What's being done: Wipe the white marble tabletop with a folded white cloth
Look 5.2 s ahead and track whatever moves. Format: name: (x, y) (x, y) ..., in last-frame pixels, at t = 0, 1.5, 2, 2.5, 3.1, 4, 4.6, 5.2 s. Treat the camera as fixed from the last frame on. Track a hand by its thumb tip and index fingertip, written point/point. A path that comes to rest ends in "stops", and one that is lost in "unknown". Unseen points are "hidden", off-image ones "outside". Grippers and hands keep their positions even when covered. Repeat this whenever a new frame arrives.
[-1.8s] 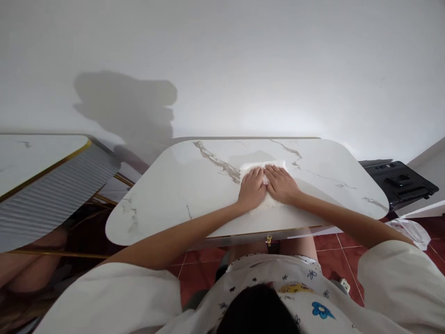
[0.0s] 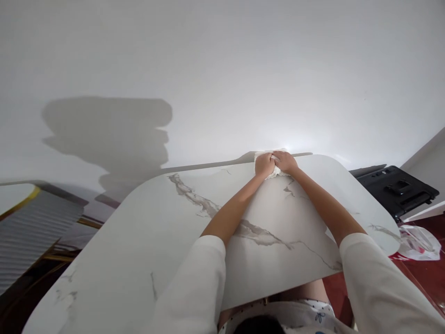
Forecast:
folded white cloth: (273, 163) (310, 222) (292, 172) (286, 162) (289, 187) (331, 225) (306, 174) (300, 162)
left hand: (271, 158)/(275, 158) (313, 224)/(307, 201) (292, 167)/(290, 157) (287, 157)/(286, 151) (290, 182)/(288, 171) (331, 218)/(325, 199) (306, 167)/(308, 162) (298, 158)/(302, 154)
right hand: (275, 159)/(271, 154) (313, 220)/(304, 201) (297, 166)/(291, 159) (290, 156)/(287, 150) (294, 180)/(289, 170) (334, 215)/(324, 198) (309, 168)/(305, 160) (302, 157)/(299, 151)

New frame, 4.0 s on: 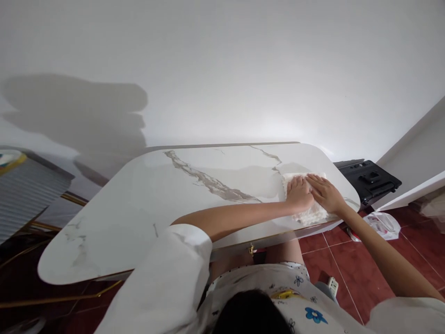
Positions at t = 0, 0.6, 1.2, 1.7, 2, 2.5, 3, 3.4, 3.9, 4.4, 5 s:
folded white cloth: (308, 199) (292, 160) (288, 150) (290, 170) (303, 206) (331, 200) (316, 162) (304, 149) (311, 156) (333, 185) (250, 215)
left hand: (308, 192)/(305, 178) (292, 153)/(294, 150) (286, 145)/(290, 143) (289, 165)/(292, 157) (306, 201)/(304, 184) (336, 193)/(334, 182) (319, 158)/(318, 151) (307, 145)/(307, 141) (315, 152)/(312, 146) (337, 183)/(335, 173) (245, 213)/(251, 195)
right hand: (310, 189)/(304, 177) (294, 154)/(292, 148) (289, 145)/(287, 141) (293, 164)/(290, 156) (307, 198)/(302, 183) (336, 194)/(331, 181) (319, 158)/(315, 151) (307, 145)/(305, 141) (315, 152)/(311, 147) (337, 183)/(333, 172) (248, 213)/(248, 193)

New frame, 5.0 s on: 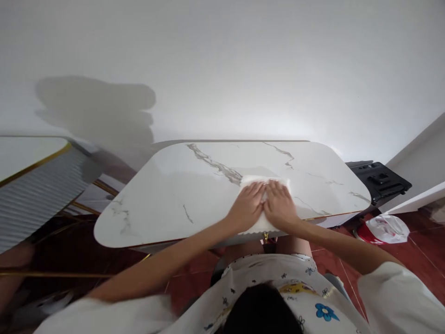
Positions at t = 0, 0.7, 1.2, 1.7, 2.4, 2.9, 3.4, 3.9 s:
folded white cloth: (265, 203) (148, 193) (170, 160) (191, 147) (171, 183) (130, 205) (167, 157) (192, 150)
left hand: (261, 201)/(266, 186) (139, 190)/(151, 176) (163, 156)/(170, 149) (188, 145)/(196, 140) (165, 181)/(173, 167) (123, 201)/(136, 181) (163, 155)/(169, 147) (188, 148)/(195, 141)
right hand: (263, 201)/(263, 184) (141, 188)/(147, 176) (168, 155)/(169, 149) (190, 143)/(191, 140) (168, 180)/(171, 165) (125, 198)/(131, 181) (165, 153)/(166, 146) (190, 147)/(192, 139)

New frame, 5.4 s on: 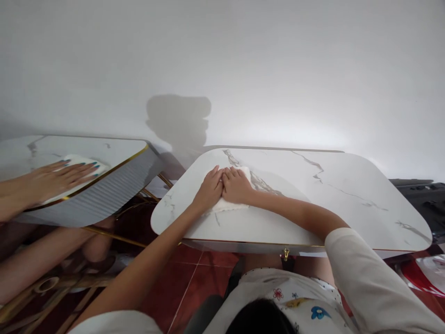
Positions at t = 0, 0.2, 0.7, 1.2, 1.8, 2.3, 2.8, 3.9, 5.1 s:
folded white cloth: (227, 189) (229, 177) (234, 155) (243, 154) (230, 190) (231, 218) (250, 170) (251, 168) (270, 187)
left hand: (220, 180)/(226, 171) (224, 169)/(231, 161) (230, 150)/(236, 146) unknown
right hand: (222, 186)/(223, 173) (226, 173)/(228, 161) (232, 151)/(234, 145) (242, 152)/(244, 144) (225, 187)/(230, 171) (229, 214)/(229, 193) (250, 167)/(249, 157) (250, 163)/(253, 154) (270, 183)/(269, 171)

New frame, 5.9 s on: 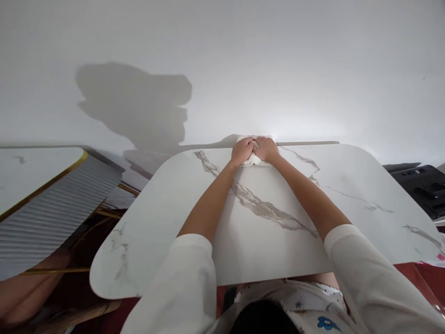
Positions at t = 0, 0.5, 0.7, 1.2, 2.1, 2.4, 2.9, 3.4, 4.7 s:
folded white cloth: (254, 150) (255, 166) (249, 193) (267, 241) (269, 156) (267, 151) (268, 162) (272, 211) (286, 152)
left hand: (251, 142)/(257, 142) (251, 161)/(256, 153) (245, 184)/(251, 172) (257, 228)/(265, 206) (266, 149)/(271, 146) (265, 143)/(270, 143) (266, 156)/(271, 151) (268, 204)/(270, 186) (283, 145)/(289, 143)
right hand: (253, 145)/(254, 140) (253, 165)/(254, 152) (248, 190)/(249, 173) (266, 238)/(264, 210) (268, 152)/(267, 144) (267, 145)/(265, 143) (268, 158)/(268, 148) (272, 209)/(268, 189) (289, 144)/(283, 143)

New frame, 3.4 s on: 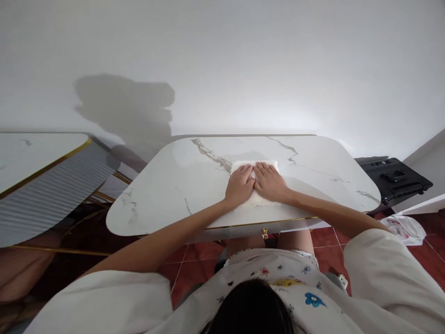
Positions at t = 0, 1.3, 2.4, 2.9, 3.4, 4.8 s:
folded white cloth: (255, 184) (271, 142) (272, 171) (293, 207) (299, 170) (286, 160)
left hand: (251, 177)/(254, 166) (268, 136)/(273, 135) (271, 168)/(271, 156) (289, 201)/(287, 181) (297, 162)/(297, 155) (286, 152)/(287, 146)
right hand: (255, 180)/(252, 167) (273, 135)/(269, 135) (273, 168)/(271, 157) (295, 201)/(289, 182) (302, 163)/(299, 153) (289, 154)/(287, 145)

